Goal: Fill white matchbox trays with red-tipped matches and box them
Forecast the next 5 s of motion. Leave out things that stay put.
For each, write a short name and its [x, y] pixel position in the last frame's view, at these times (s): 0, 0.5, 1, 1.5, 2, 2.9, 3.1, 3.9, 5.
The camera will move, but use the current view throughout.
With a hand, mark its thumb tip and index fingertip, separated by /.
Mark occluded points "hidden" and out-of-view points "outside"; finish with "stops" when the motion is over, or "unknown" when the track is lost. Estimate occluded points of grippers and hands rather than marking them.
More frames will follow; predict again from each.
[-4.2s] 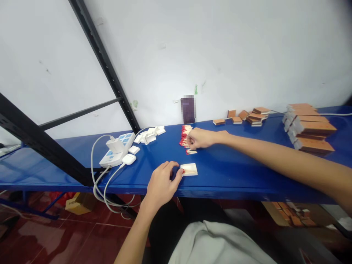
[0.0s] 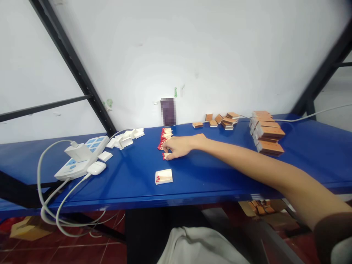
small bunch of red-tipped matches: [166, 156] [166, 156] [167, 156] [167, 157] [167, 158] [168, 157] [169, 157] [161, 174] [163, 173]
right hand: [167, 160]/[170, 155] [166, 160]/[169, 155] [167, 156]/[171, 155] [166, 159]/[170, 156] [166, 160]/[169, 156] [172, 160]/[174, 158] [173, 160]/[175, 158] [166, 174]/[169, 176] [166, 173]/[168, 173]

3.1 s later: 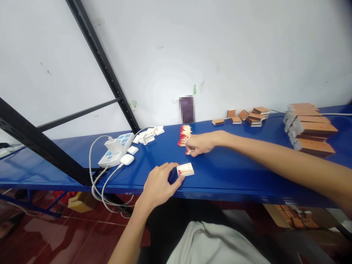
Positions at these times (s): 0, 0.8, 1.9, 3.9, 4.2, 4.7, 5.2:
small bunch of red-tipped matches: [189, 153] [182, 167] [184, 167] hidden hidden hidden hidden
right hand: [193, 155]/[196, 154] [188, 167]/[190, 170] [187, 167]/[189, 167] [200, 140]/[194, 134] [201, 141]/[197, 135] [191, 136]/[189, 137] [188, 144]/[189, 143]

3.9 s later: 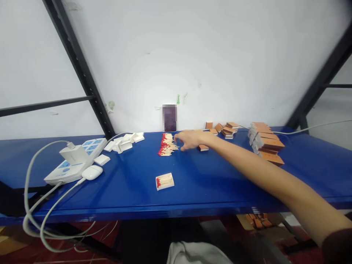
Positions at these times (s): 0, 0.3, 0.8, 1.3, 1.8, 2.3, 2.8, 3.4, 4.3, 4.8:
right hand: [182, 151]/[176, 144] [183, 152]/[179, 145] [173, 146]/[171, 147] [170, 154]/[170, 153] [171, 154]/[174, 156] [172, 149]/[176, 152] [170, 155]/[174, 155] [174, 157]/[174, 159] [177, 157]/[177, 157] [174, 152]/[176, 153]

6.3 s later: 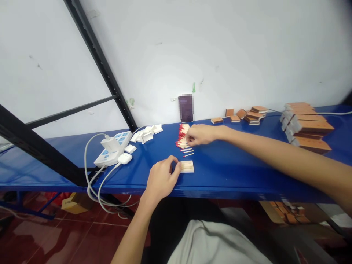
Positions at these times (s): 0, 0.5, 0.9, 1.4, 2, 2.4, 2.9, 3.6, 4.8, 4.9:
left hand: [179, 163]/[178, 167] [179, 163]/[178, 167] [179, 163]/[179, 167] [179, 163]/[178, 167] [181, 168]/[181, 158] [181, 172]/[183, 165] [182, 170]/[181, 163] stops
right hand: [191, 145]/[194, 147] [191, 142]/[193, 143] [194, 142]/[194, 144] [194, 147]/[194, 150] [198, 157]/[190, 154] [197, 157]/[189, 154] stops

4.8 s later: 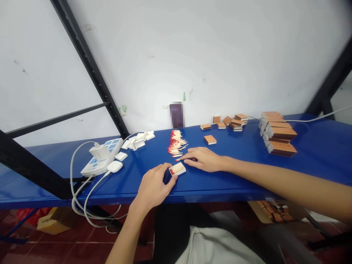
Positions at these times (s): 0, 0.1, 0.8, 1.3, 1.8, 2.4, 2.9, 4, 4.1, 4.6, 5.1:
right hand: [186, 162]/[181, 160] [186, 162]/[180, 160] [185, 162]/[178, 156] [183, 158]/[174, 153] [181, 160]/[182, 161] [182, 156]/[176, 156] [183, 159]/[176, 159] [185, 161]/[180, 162] stops

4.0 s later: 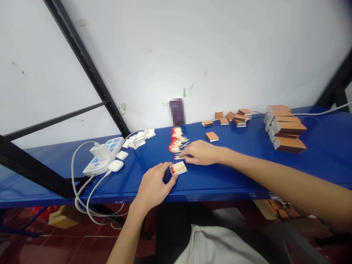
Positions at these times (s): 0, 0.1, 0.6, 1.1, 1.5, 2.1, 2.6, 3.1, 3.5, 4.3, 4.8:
right hand: [185, 159]/[180, 160] [185, 158]/[180, 160] [184, 158]/[177, 159] [184, 158]/[178, 159] [186, 154]/[178, 152] [185, 153]/[178, 152] [185, 154]/[178, 153] [184, 153]/[180, 154] [183, 155]/[180, 158] [179, 157]/[177, 160] [180, 156]/[175, 157]

